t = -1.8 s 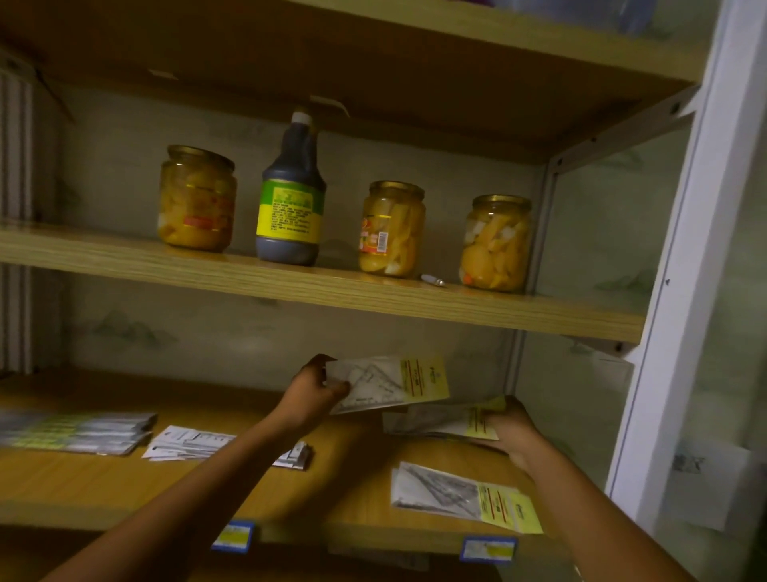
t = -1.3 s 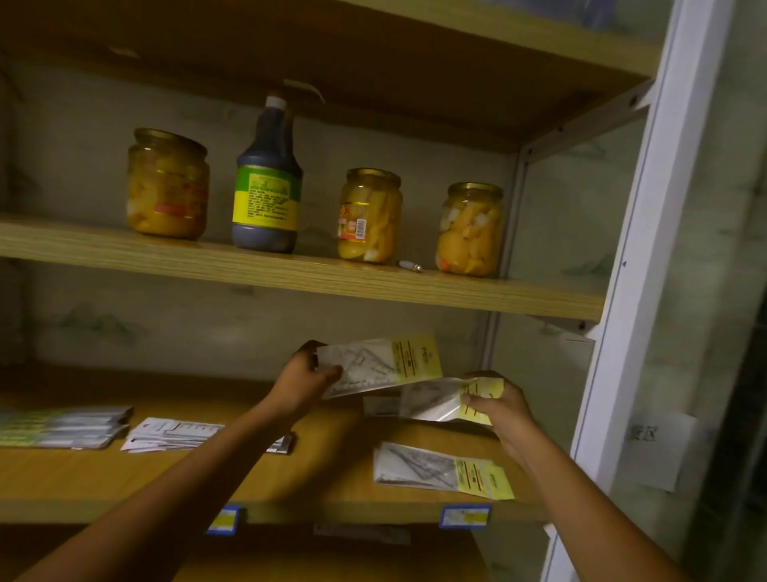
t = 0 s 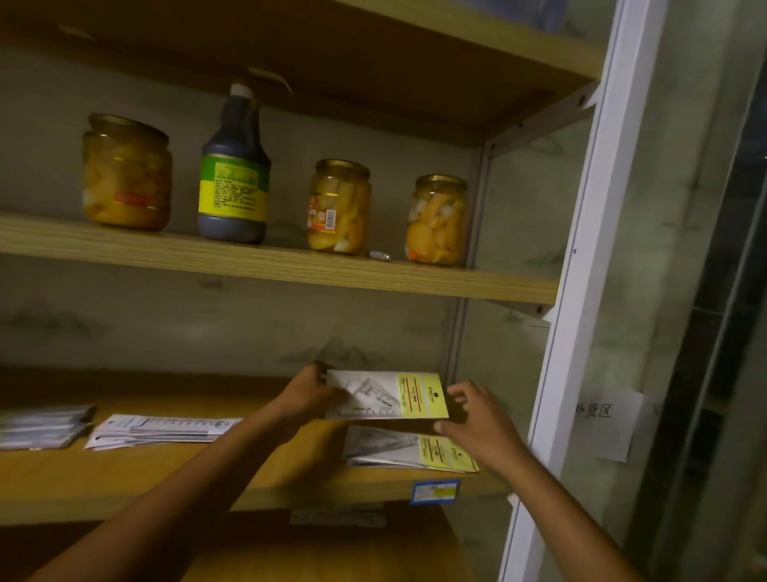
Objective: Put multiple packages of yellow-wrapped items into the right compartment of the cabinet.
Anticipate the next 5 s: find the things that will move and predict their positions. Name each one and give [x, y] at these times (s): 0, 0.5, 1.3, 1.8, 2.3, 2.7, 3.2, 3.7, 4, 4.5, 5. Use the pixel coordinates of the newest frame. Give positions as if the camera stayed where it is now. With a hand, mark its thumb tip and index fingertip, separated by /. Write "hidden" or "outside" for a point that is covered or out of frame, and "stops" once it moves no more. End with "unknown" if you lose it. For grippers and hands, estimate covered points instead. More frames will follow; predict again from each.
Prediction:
yellow-topped set square packet: [386, 395] [410, 442] [402, 446] stops
yellow-topped set square packet: [367, 389] [367, 389] [367, 389] [390, 380] [404, 375] [401, 379] [399, 368] [385, 331] [361, 330] [335, 333] [349, 343]
yellow-topped set square packet: hidden hidden hidden hidden hidden hidden [396, 393] [396, 393] [384, 391] [384, 388] [403, 363]
left hand: [348, 396]/[346, 374] [364, 425]/[368, 409] [364, 391]/[354, 380] unknown
right hand: [432, 424]/[443, 392] [446, 404]/[441, 364] [437, 402]/[431, 366] [445, 395]/[440, 361] [441, 399]/[437, 365] [439, 394]/[438, 366] [446, 400]/[443, 370] [419, 397]/[422, 384] [399, 395]/[412, 370] [395, 401]/[411, 374] [419, 370]/[429, 353]

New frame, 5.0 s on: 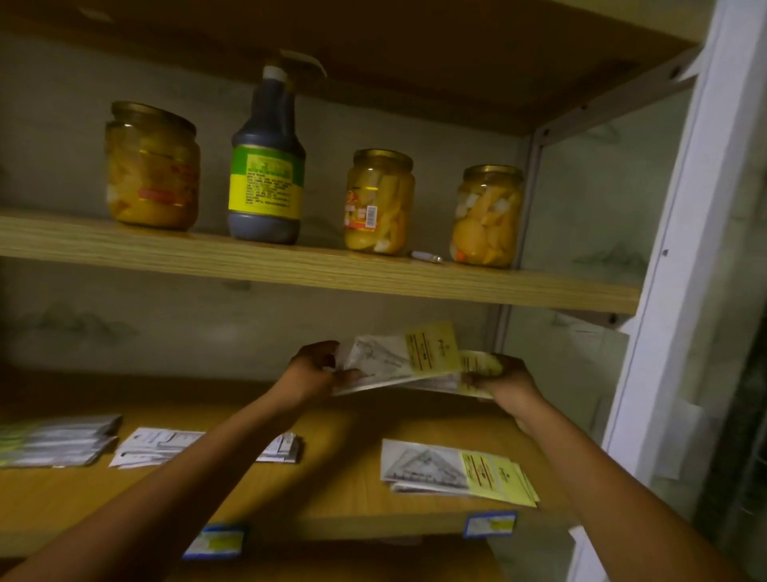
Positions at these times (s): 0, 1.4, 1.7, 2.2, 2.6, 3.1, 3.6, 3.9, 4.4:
yellow-topped set square packet: [398, 358] [456, 465] hidden hidden hidden hidden hidden hidden hidden
yellow-topped set square packet: [448, 376] [487, 406] [473, 449] [451, 458] [452, 462] hidden hidden hidden hidden
stack of yellow-topped set square packets: [458, 478] [458, 478] [458, 478] [458, 478] [458, 478] [457, 468] [459, 458] [454, 428] [436, 397]
left hand: [362, 370]/[356, 354] [403, 436]/[381, 400] [359, 425]/[379, 398] [362, 424]/[382, 398] [360, 420]/[383, 395] [359, 410]/[385, 388] [363, 404]/[382, 389] [434, 400]/[417, 388] [421, 399]/[406, 380]
right hand: [463, 381]/[472, 362] [503, 409]/[513, 376] [490, 453]/[492, 418] [477, 466]/[487, 430] [474, 480]/[458, 419] [477, 492]/[457, 447] [479, 489]/[453, 452] [463, 466]/[451, 418] [440, 411]/[457, 383]

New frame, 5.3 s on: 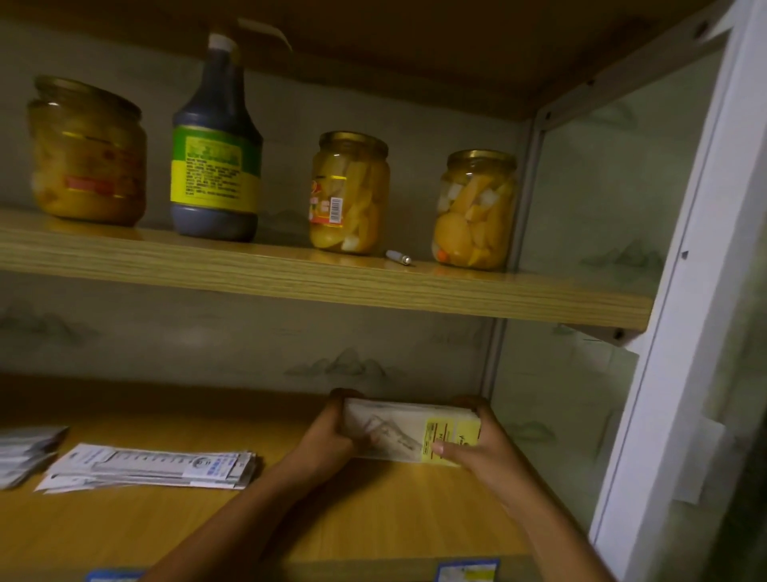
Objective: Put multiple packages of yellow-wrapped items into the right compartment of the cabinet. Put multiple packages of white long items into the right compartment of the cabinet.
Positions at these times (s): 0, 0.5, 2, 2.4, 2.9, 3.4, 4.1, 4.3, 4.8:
stack of yellow-topped set square packets: [410, 433] [409, 433] [433, 464] stops
stack of white packaged rulers: [151, 468] [151, 468] [151, 468] [151, 468] [151, 468] [152, 473] [164, 460] [163, 466] [169, 462]
left hand: [379, 432]/[364, 394] [377, 429]/[363, 392] [388, 448]/[365, 443] [374, 433]/[369, 423] [140, 431]/[155, 419] [69, 473]/[110, 437] [69, 410]/[99, 404] [81, 404]/[110, 392] [108, 405]/[132, 394]
right hand: [433, 450]/[453, 406] [440, 447]/[449, 406] [464, 467]/[481, 426] [461, 433]/[466, 401] [273, 452]/[282, 411] [195, 500]/[212, 432] [220, 485]/[226, 449] [226, 490]/[227, 456] [231, 486]/[231, 449]

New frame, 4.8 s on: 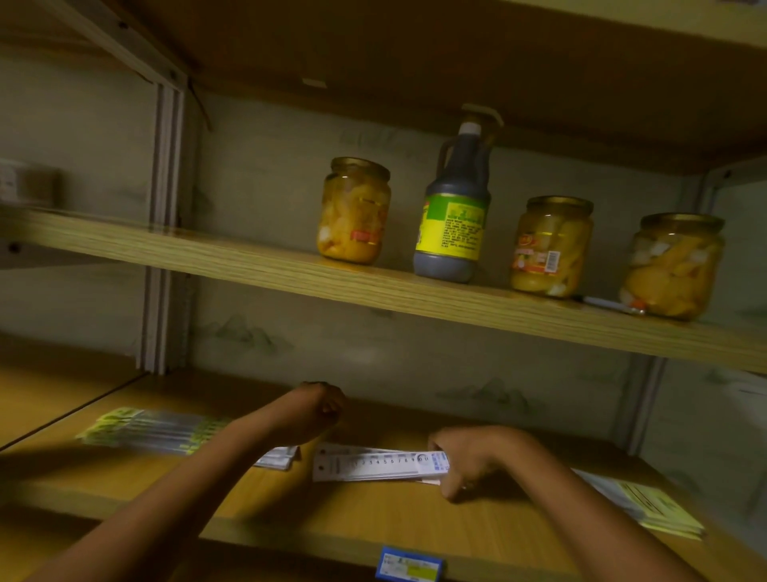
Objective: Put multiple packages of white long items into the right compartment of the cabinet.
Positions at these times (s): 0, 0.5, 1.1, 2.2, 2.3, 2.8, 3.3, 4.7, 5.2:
stack of white packaged rulers: [383, 464] [384, 462] [403, 443] [415, 439] [414, 440] [417, 435] [420, 447] [345, 449] [345, 449]
stack of long clear packets with yellow labels: [177, 434] [177, 434] [177, 434] [177, 434] [177, 434] [177, 434] [177, 434] [262, 438] [264, 429]
left hand: [338, 409]/[349, 402] [365, 426]/[360, 419] [376, 451]/[382, 412] [354, 433]/[372, 415] [354, 435]/[372, 419] [352, 430]/[376, 416] [367, 437]/[376, 419] [134, 407]/[150, 401] [127, 394]/[137, 398]
right hand: [447, 492]/[430, 460] [439, 492]/[427, 463] [440, 469]/[440, 442] [449, 452]/[440, 429] [448, 454]/[438, 435] [450, 451]/[443, 428] [447, 450]/[431, 438] [232, 467]/[254, 408] [255, 451]/[255, 425]

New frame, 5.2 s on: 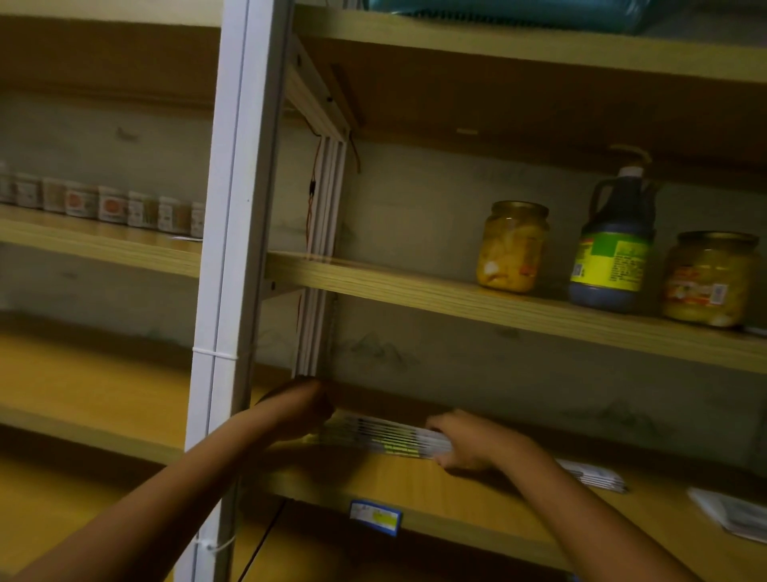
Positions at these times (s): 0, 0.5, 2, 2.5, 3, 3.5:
stack of long clear packets with yellow labels: [383, 437] [379, 424] [400, 414] [398, 428] stops
left hand: [331, 404]/[335, 408] [327, 395]/[336, 398] [366, 409]/[364, 401] [357, 427]/[347, 399] [326, 417]/[335, 382] [351, 418]/[353, 396]
right hand: [435, 458]/[426, 435] [442, 449]/[424, 416] [439, 447]/[445, 398] [440, 443]/[437, 422] [438, 440]/[430, 412] [440, 435]/[425, 415]

